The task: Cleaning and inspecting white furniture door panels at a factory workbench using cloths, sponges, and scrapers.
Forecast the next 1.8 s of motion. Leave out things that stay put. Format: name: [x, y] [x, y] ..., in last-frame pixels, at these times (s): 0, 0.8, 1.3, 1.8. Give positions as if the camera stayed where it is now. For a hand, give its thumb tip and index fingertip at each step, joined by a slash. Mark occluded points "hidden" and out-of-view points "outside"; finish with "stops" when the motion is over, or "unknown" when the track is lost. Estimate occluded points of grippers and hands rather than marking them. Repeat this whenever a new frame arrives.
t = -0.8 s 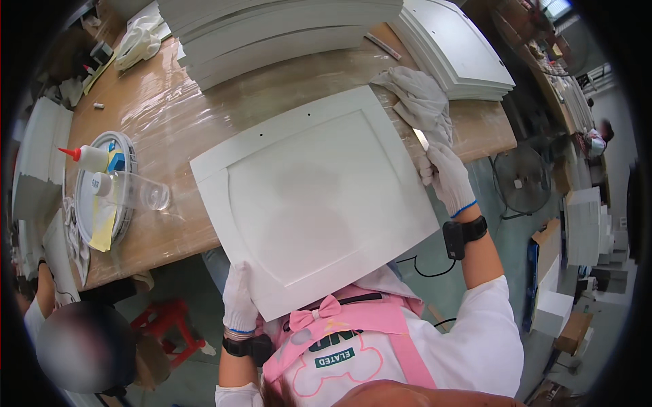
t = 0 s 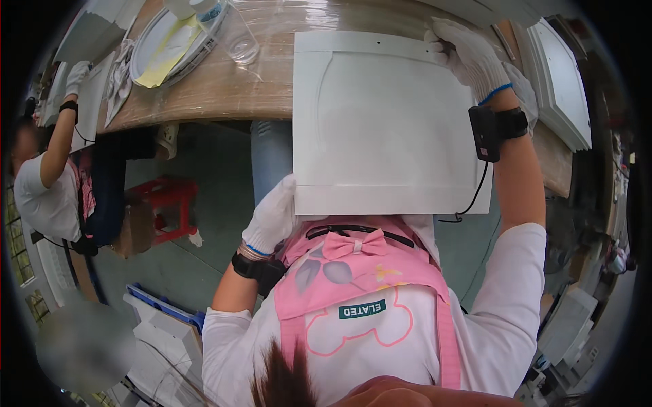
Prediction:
white door panel: [389, 122] [377, 104] stops
small blue block: [209, 13] [209, 13] [192, 1] [264, 88]
thin metal scraper blade: [435, 45] [434, 43] [432, 44] [334, 65]
left hand: [293, 180]/[316, 174] [215, 33]/[203, 20] [197, 5]/outside [236, 77]/[275, 85]
right hand: [435, 25]/[430, 30] [421, 37]/[420, 34] [419, 40]/[416, 36] [353, 55]/[333, 50]

